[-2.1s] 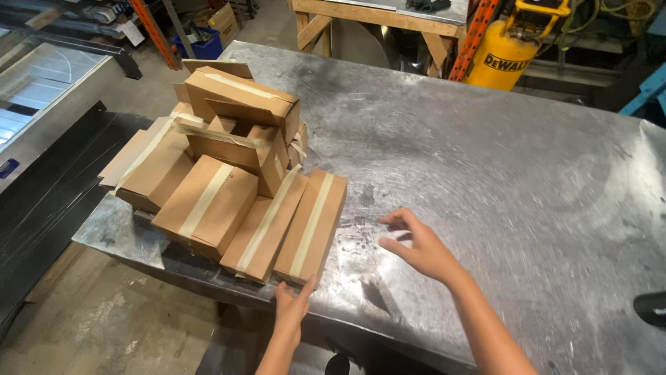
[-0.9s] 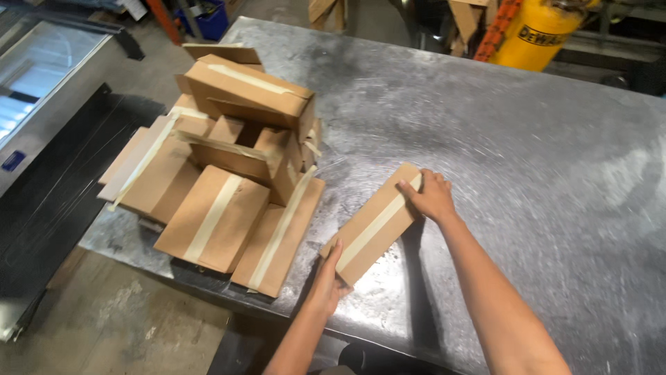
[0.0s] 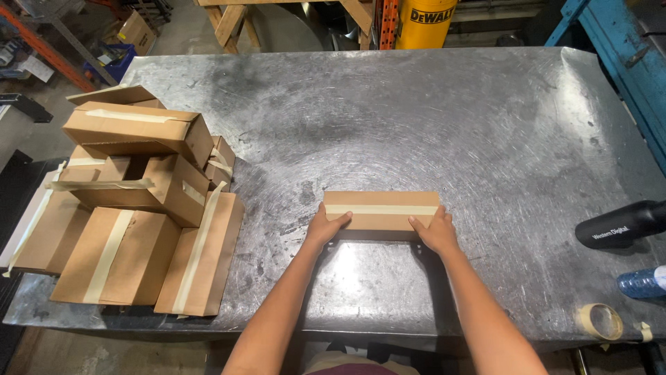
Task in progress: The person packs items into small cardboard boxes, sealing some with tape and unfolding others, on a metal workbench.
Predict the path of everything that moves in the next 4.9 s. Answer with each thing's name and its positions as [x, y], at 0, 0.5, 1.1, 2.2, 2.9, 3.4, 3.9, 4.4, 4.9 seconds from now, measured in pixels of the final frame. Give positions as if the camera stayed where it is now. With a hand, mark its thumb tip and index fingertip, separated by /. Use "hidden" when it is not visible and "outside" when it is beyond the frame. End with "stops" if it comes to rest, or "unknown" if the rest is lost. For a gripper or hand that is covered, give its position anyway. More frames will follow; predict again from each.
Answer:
strip of masking tape: [381, 209] [382, 213] [381, 210] [380, 211] [402, 208] [412, 197] [520, 187] [530, 194] [533, 200]
left hand: [354, 211]/[329, 203] [343, 223]/[323, 206] [339, 224]/[328, 215] [321, 211]/[323, 216] [380, 200]/[386, 195] [371, 234]/[364, 207] stops
right hand: [411, 217]/[438, 210] [416, 219]/[441, 211] [424, 218]/[436, 206] [373, 224]/[370, 211] [382, 206]/[382, 212] [416, 192]/[405, 188] [566, 172]/[554, 160] [583, 175]/[580, 159] [621, 180]/[593, 169]

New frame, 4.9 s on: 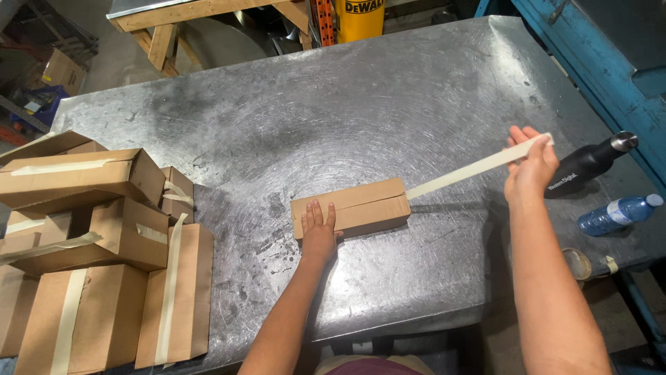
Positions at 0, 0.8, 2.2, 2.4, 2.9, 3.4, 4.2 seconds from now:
strip of masking tape: [479, 167] [593, 259] [516, 323] [500, 314] stops
left hand: [342, 231]/[332, 203] [340, 233]/[331, 205] [339, 232]/[329, 204] [338, 233]/[328, 205] [340, 232]/[327, 203] [324, 208]/[314, 197] [314, 185]/[305, 184]
right hand: [551, 132]/[526, 126] [653, 229]/[653, 246] [514, 333]/[526, 324] [494, 320]/[500, 310] [491, 319]/[509, 308] [379, 213]/[388, 197] [379, 235]/[378, 236]

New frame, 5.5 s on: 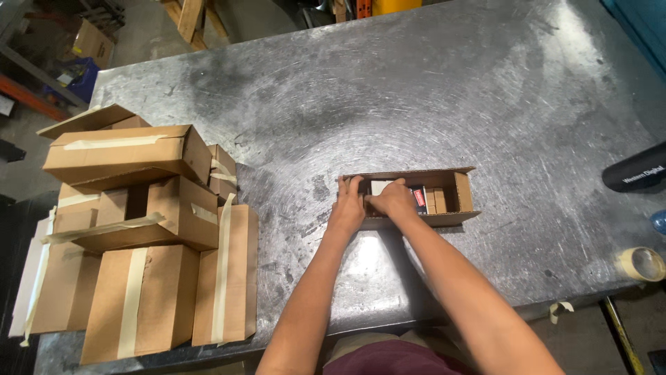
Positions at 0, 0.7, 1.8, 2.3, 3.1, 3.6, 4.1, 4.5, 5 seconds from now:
pair of grit cloth boxes: [381, 189] [493, 116] [495, 97] [491, 101] [497, 101] stops
single grit cloth box: [418, 201] [418, 201] [418, 201] [418, 201] [401, 193] [397, 199] [433, 143] [505, 77] [490, 91]
left hand: [358, 197]/[363, 178] [357, 202]/[361, 177] [352, 205]/[356, 181] [350, 207]/[356, 182] [352, 202]/[359, 178] [353, 199]/[360, 178] [353, 200]/[360, 177] [351, 206]/[356, 179] [349, 207]/[357, 180]
right hand: [369, 198]/[402, 189] [500, 107]/[505, 116] [500, 94]/[501, 99] [497, 101]/[501, 109] [396, 202]/[411, 198] [391, 199]/[405, 195] [424, 147]/[438, 143] [513, 101]/[511, 52] [504, 104]/[490, 72]

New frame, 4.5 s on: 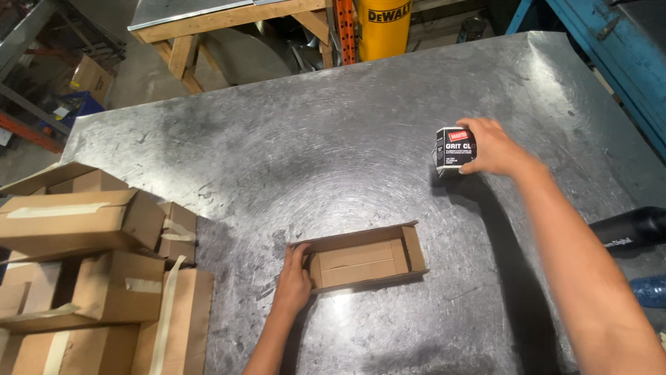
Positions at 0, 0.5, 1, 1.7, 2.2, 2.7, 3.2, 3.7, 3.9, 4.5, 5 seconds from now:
long narrow cardboard box: [360, 257] [359, 261] [359, 261] [359, 260] [353, 273] [351, 260] [347, 267] [345, 246] stops
left hand: [300, 275]/[307, 245] [296, 278]/[306, 248] [296, 279]/[307, 248] [296, 276]/[305, 247] [265, 248]/[276, 258] [254, 236]/[277, 248] [273, 246]/[277, 248] [281, 258]/[276, 247] [281, 254]/[274, 246] [280, 257]/[284, 249] [281, 262]/[285, 256]
right hand: [462, 173]/[459, 123] [465, 163]/[451, 130] [466, 165]/[452, 129] [396, 244]/[416, 225] [432, 228]/[412, 247] [447, 221]/[413, 237] [436, 223]/[404, 229] [407, 241]/[414, 232] [402, 244]/[411, 234] [338, 270]/[338, 252] [342, 273]/[338, 254]

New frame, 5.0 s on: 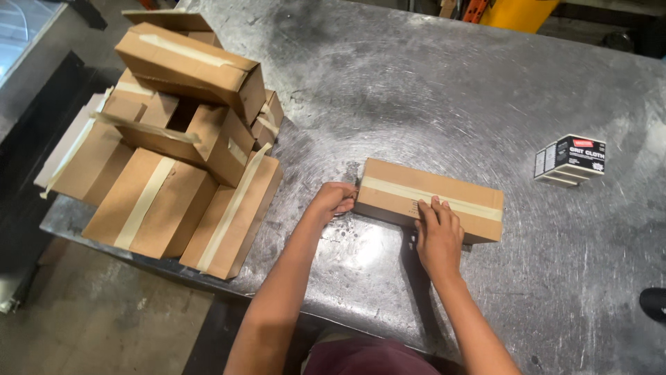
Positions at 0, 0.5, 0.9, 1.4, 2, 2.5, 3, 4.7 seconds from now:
long narrow cardboard box: [429, 201] [423, 201] [422, 199] [422, 199] [415, 197] [421, 198] [421, 196] [426, 201]
strip of masking tape: [429, 198] [423, 196] [414, 195] [408, 193] [407, 192] [416, 193] [421, 192] [576, 218]
left hand: [351, 190]/[355, 187] [355, 190]/[360, 184] [360, 187]/[361, 186] [360, 183]/[357, 191] [350, 171]/[357, 172] [353, 172]/[340, 165] [356, 173]/[346, 164] [364, 193]/[367, 169]
right hand: [417, 223]/[420, 205] [420, 223]/[424, 205] [419, 222]/[425, 203] [417, 223]/[424, 204] [370, 194]/[376, 189] [355, 190]/[364, 175] [365, 175]/[369, 179] [654, 225]/[659, 235]

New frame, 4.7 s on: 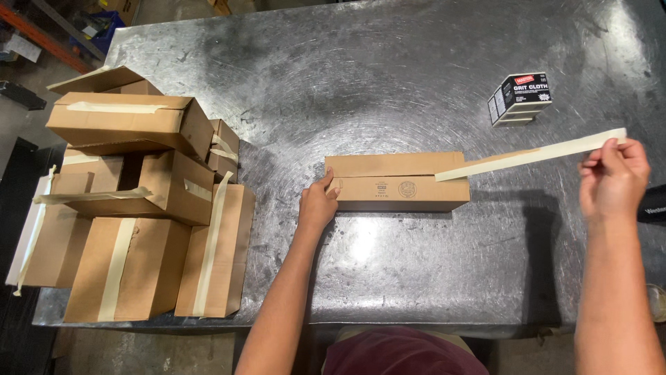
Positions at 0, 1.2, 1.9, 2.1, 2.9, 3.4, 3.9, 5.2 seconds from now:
strip of masking tape: [533, 155] [657, 195] outside outside [542, 341] [528, 338] [551, 348] hidden
left hand: [335, 192]/[331, 169] [334, 194]/[331, 176] [339, 190]/[335, 171] [340, 188]/[335, 170] [333, 182]/[329, 164] [333, 179]/[330, 162] [346, 178]/[324, 160] [349, 173]/[336, 161]
right hand: [604, 139]/[612, 147] outside outside outside [522, 336]/[522, 337] [506, 333]/[517, 334] [538, 286]/[540, 281] [470, 173]/[490, 143]

